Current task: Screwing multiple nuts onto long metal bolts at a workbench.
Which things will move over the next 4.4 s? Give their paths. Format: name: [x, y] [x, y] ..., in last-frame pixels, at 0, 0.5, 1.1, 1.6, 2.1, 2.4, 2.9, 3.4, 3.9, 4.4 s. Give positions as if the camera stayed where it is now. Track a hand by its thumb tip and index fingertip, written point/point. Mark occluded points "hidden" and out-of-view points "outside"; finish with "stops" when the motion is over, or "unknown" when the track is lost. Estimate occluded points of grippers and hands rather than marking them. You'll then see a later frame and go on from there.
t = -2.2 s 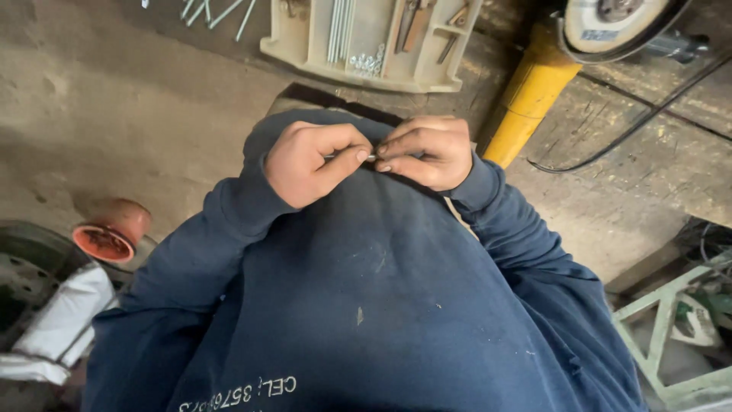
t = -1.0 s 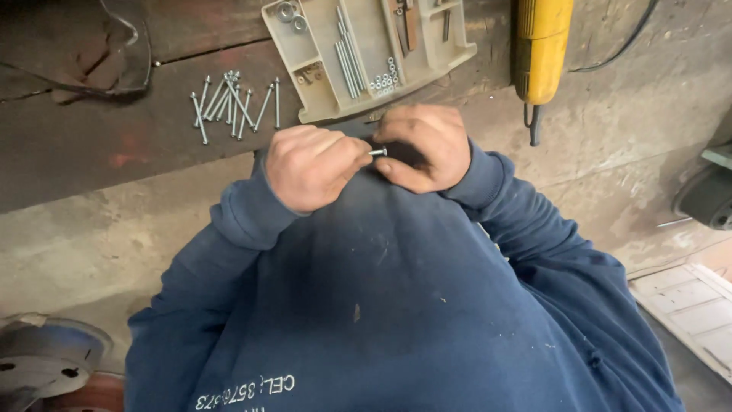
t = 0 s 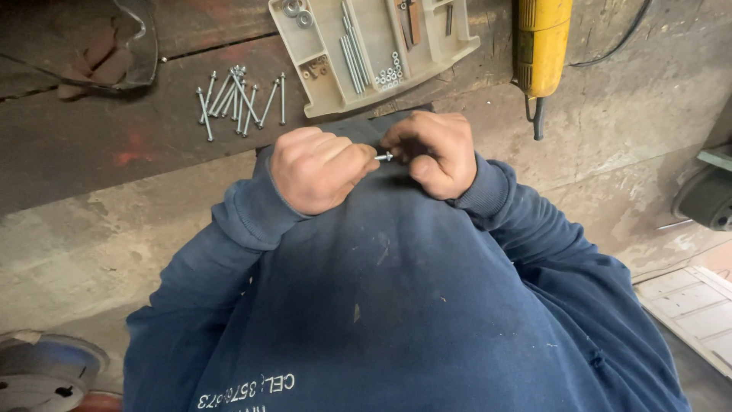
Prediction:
threaded metal bolt: [376, 158] [372, 155] [321, 126] [323, 155] [338, 143] [349, 147] [355, 156] stops
small hex nut: [389, 156] [385, 151] [312, 117] [294, 159] [307, 162] [317, 164] hidden hidden hidden hidden
small hex nut: hidden hidden hidden hidden [376, 129] [383, 129] [383, 150] stops
left hand: [374, 166]/[363, 159] [372, 160]/[362, 155] [321, 129]/[320, 115] [328, 163]/[313, 156] [330, 150]/[342, 128] [346, 155]/[348, 144] [353, 162]/[349, 153] [348, 163]/[352, 160] [347, 166]/[350, 156] [345, 162]/[348, 154]
right hand: [411, 164]/[393, 144] [383, 165]/[386, 142] [397, 81]/[394, 73] [388, 83]/[397, 69] [377, 139]/[379, 123] [381, 135]/[386, 122] [376, 165]/[386, 139] [380, 158]/[397, 146] [366, 163]/[376, 144] [376, 158]/[376, 136]

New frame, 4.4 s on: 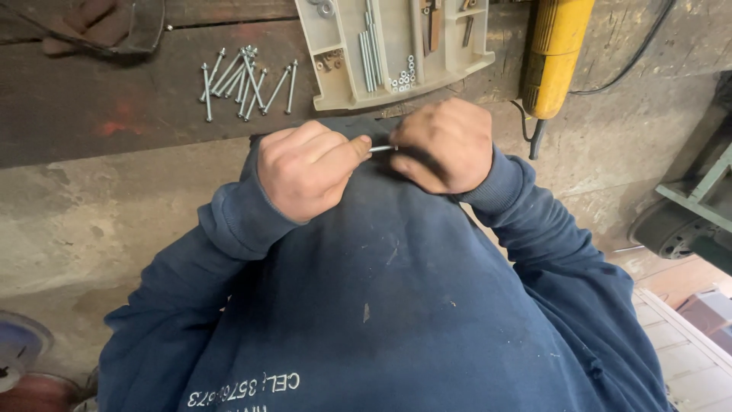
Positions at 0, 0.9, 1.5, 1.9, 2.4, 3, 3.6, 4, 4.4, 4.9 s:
threaded metal bolt: [373, 150] [370, 153] [371, 149] [370, 150] [367, 149] [370, 150] [225, 60] [236, 56] stops
left hand: [361, 153]/[368, 145] [362, 154]/[365, 151] [364, 155]/[367, 146] [366, 155]/[366, 147] [368, 155]/[365, 145] [368, 158]/[365, 145] [221, 72]/[215, 60] [348, 52]/[352, 38] [373, 56]/[371, 32] [379, 64]/[381, 39]
right hand: [394, 153]/[397, 130] [391, 185]/[394, 135] [394, 157]/[399, 140] [393, 158]/[397, 137] [394, 152]/[400, 139] [417, 169]/[404, 141] [397, 82]/[394, 66] [396, 83]/[399, 77] [404, 73]/[412, 65] [417, 74]/[420, 54]

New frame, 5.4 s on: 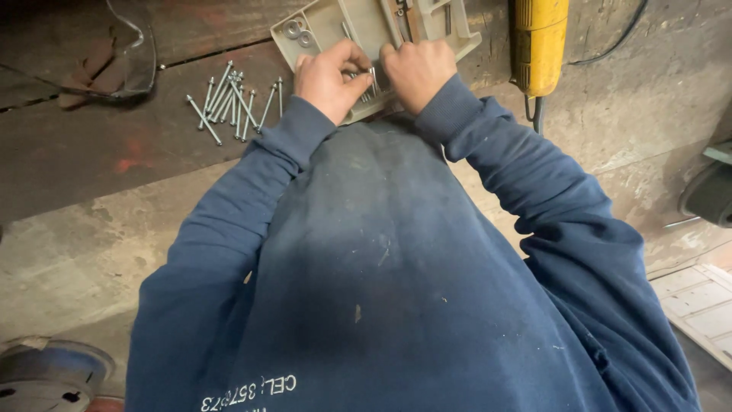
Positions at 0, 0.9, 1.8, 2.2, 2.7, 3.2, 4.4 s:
threaded metal bolt: [360, 73] [346, 155] [364, 171] [369, 169] [370, 150] [381, 178] [379, 180]
small hex nut: hidden [388, 138] [386, 163] [392, 163] hidden hidden hidden
left hand: [370, 76]/[361, 65] [346, 160]/[352, 149] [363, 182]/[357, 164] [358, 175]/[362, 160] [364, 155]/[365, 142] [376, 183]/[370, 169] [377, 188]/[371, 176]
right hand: [396, 62]/[398, 60] [388, 144]/[388, 128] [385, 173]/[391, 154] [378, 175]/[387, 148] [386, 123]/[389, 148] [384, 172]/[394, 157] [385, 180]/[385, 152]

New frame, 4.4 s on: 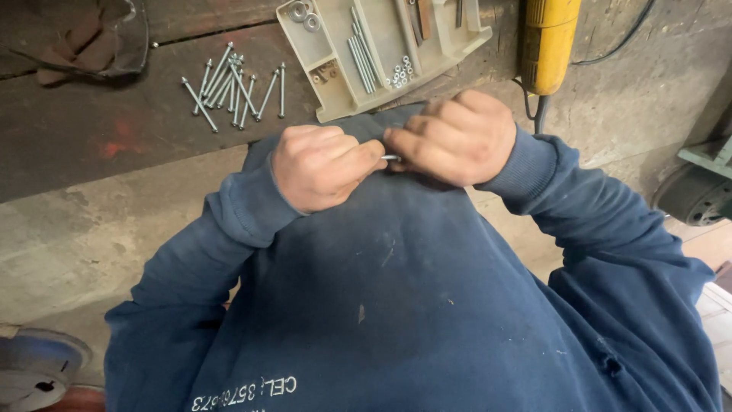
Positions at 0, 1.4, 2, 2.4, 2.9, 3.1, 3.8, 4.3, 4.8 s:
right hand: [392, 157]/[394, 128] [431, 173]/[411, 156] [400, 166]/[401, 145] [392, 163]/[397, 150] [391, 163]/[395, 147] [390, 169]/[399, 151] [390, 166]/[394, 148] [393, 163]/[395, 148] [393, 173]/[402, 154]

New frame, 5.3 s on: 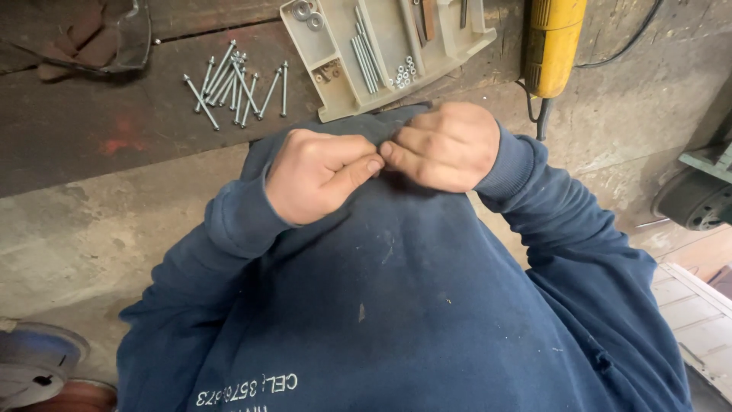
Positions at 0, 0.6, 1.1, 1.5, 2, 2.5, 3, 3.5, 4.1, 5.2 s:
threaded metal bolt: [392, 161] [387, 156] [389, 157] [393, 161] [384, 166] [384, 163] [383, 160] [388, 165] [385, 165] [389, 103]
left hand: [378, 161]/[372, 164] [383, 163]/[375, 159] [381, 164]/[380, 150] [381, 168]/[384, 156] [377, 172]/[376, 173] [380, 171]/[377, 167] [374, 167]/[374, 153] [379, 162]/[381, 143] [372, 160]/[373, 149] [361, 151]/[357, 149]
right hand: [391, 152]/[389, 145] [397, 154]/[406, 151] [399, 139]/[410, 167] [395, 166]/[404, 152] [393, 159]/[392, 148] [391, 160]/[396, 147] [390, 167]/[403, 159] [395, 148]/[419, 184] [390, 154]/[408, 180] [400, 146]/[418, 130]

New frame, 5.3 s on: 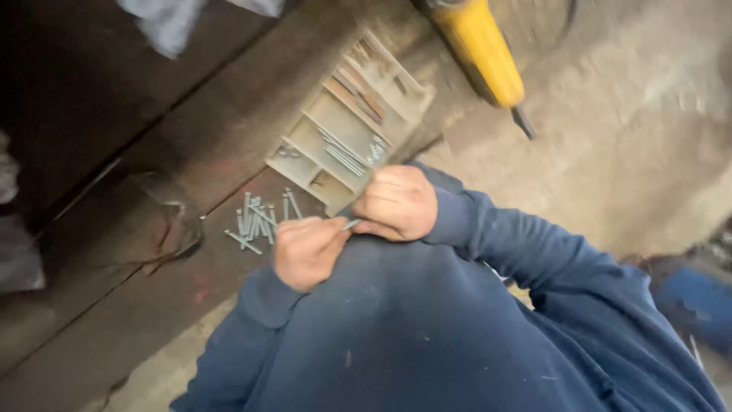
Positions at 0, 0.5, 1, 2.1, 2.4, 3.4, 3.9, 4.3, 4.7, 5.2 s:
threaded metal bolt: [349, 225] [351, 209] [360, 205] [356, 202] [357, 202] [349, 198] [351, 191] [351, 190] [351, 191] [359, 191]
left hand: [338, 205]/[334, 205] [345, 213]/[351, 223] [358, 214]/[358, 206] [351, 208]/[356, 209] [351, 207]/[356, 211] [353, 206]/[356, 195] [349, 195]/[342, 197] [341, 189]/[342, 207] [341, 190]/[340, 208] [353, 197]/[349, 198]
right hand: [350, 208]/[357, 192] [357, 210]/[351, 194] [364, 207]/[368, 193] [364, 200]/[365, 186] [363, 199]/[363, 186] [373, 195]/[373, 183] [363, 186]/[368, 177] [363, 187]/[357, 168] [366, 186]/[364, 176] [371, 177]/[383, 184]

